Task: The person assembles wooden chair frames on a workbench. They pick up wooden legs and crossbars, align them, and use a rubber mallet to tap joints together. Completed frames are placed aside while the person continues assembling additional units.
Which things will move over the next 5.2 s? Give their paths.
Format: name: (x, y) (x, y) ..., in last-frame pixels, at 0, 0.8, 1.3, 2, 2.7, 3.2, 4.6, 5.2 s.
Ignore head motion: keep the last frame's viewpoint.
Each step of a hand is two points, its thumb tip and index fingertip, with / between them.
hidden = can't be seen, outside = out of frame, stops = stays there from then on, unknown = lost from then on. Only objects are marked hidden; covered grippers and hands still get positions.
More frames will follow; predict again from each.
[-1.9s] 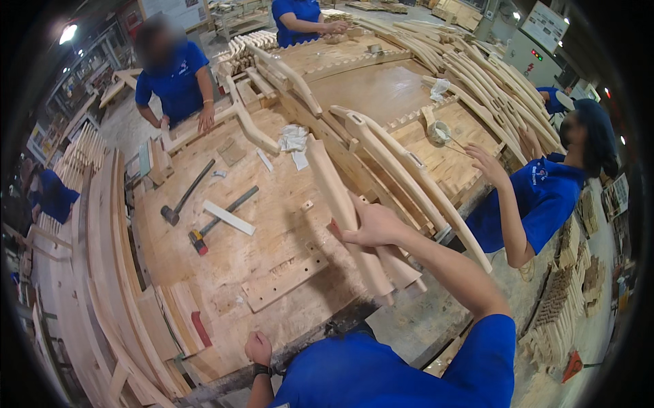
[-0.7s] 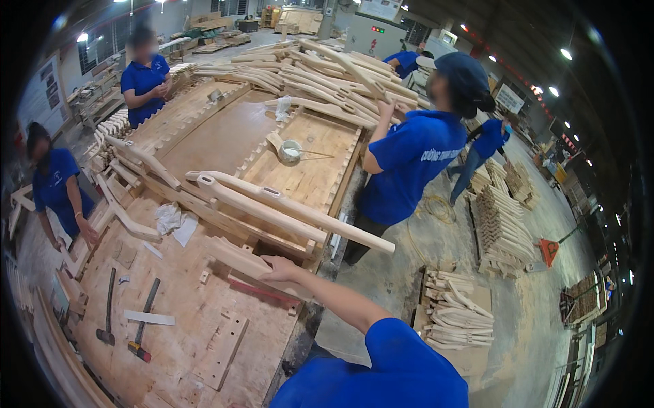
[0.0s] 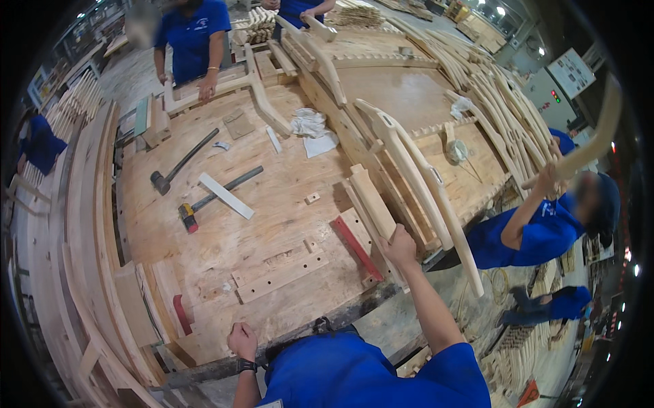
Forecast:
flat wooden crossbar with tenons: (377, 212) (298, 199) (287, 204) (272, 226) (262, 260) (266, 265) stops
long curved wooden chair leg: (434, 189) (434, 189) (434, 189) (434, 189) (434, 189) (434, 189) (433, 189) (416, 174)
short wooden chair leg: (412, 175) (412, 175) (412, 175) (412, 175) (412, 175) (412, 175) (400, 166) (396, 173)
left hand: (243, 321)/(244, 327) (242, 325)/(245, 330) (247, 319)/(254, 321) (246, 325)/(255, 325) (245, 329)/(253, 329) (246, 322)/(255, 322) (267, 311)/(265, 308) (295, 282)/(294, 276)
right hand: (380, 240)/(395, 228) (298, 244)/(309, 226) (291, 221)/(299, 196) (287, 232)/(284, 231) (260, 259)/(266, 250) (254, 265)/(265, 259) (419, 213)/(430, 209) (421, 236)/(430, 229)

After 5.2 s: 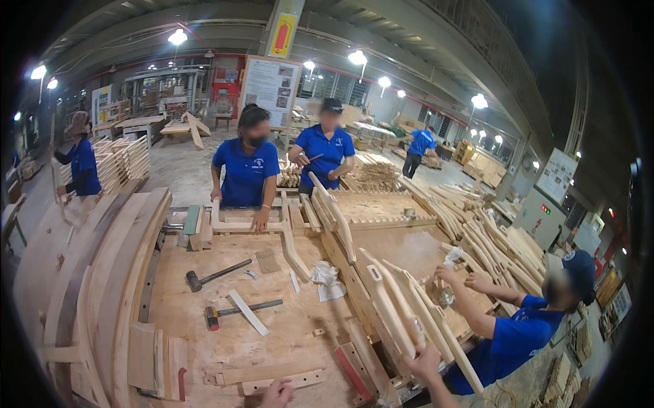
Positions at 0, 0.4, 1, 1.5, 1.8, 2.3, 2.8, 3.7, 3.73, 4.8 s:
long curved wooden chair leg: (405, 314) (300, 339) (328, 309) (333, 328) (336, 341) (332, 346) (333, 350) (334, 353) (334, 353) (327, 347)
short wooden chair leg: (389, 314) (286, 339) (261, 359) (258, 376) stops
left hand: (296, 386)/(295, 384) (299, 350)/(312, 344) (271, 356)/(256, 343) (270, 380)/(247, 362) (297, 372)/(290, 356) (298, 363)/(291, 367) (297, 363)/(289, 367) (301, 367)/(290, 367) (301, 367)/(291, 367) (267, 387)/(250, 381)
right hand: (407, 361)/(416, 356) (321, 396)/(325, 376) (355, 392)/(364, 377) (365, 395)/(371, 384) (365, 401)/(373, 386) (358, 403)/(369, 388) (355, 402)/(371, 400) outside outside (300, 395)/(304, 379)

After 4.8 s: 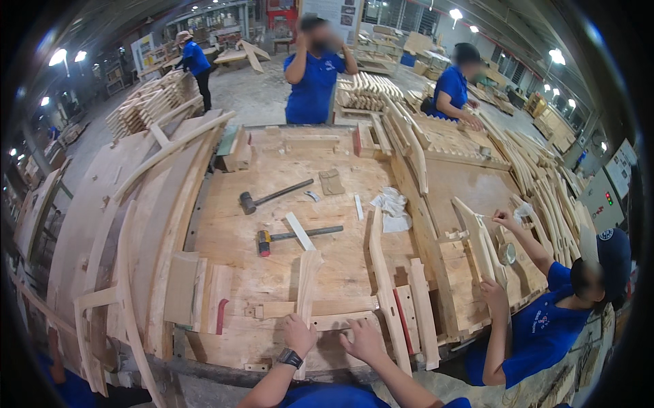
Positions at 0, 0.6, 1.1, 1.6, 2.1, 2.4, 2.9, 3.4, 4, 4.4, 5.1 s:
short wooden chair leg: (305, 309) (281, 302) (270, 311) (238, 332) (247, 339) (247, 338) (243, 343) (239, 350) (247, 352) stops
left hand: (312, 325)/(296, 316) (289, 325)/(293, 315) (279, 329)/(272, 317) (250, 353)/(236, 347) (254, 354)/(238, 347) (255, 357)/(239, 347) (251, 359)/(234, 347) (254, 362)/(242, 361) (262, 372)/(249, 365) (264, 370)/(253, 363) (262, 368)/(249, 358)
right hand: (344, 339)/(353, 321) (319, 335)/(319, 297) stops

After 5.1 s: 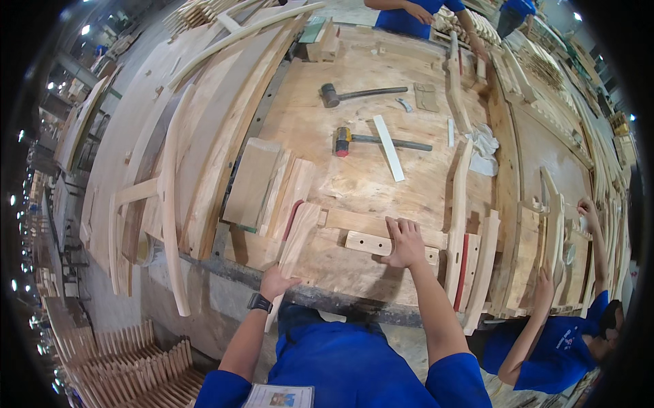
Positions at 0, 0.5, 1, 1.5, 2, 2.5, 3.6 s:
short wooden chair leg: (289, 258) (293, 260) (298, 263) (296, 262) (306, 263) (309, 262) (304, 268)
left hand: (302, 280)/(291, 266) (307, 282)/(294, 266) (313, 288)/(279, 262) (309, 286)/(283, 263) (312, 287)/(289, 268) (315, 288)/(290, 269) (309, 292)/(288, 271)

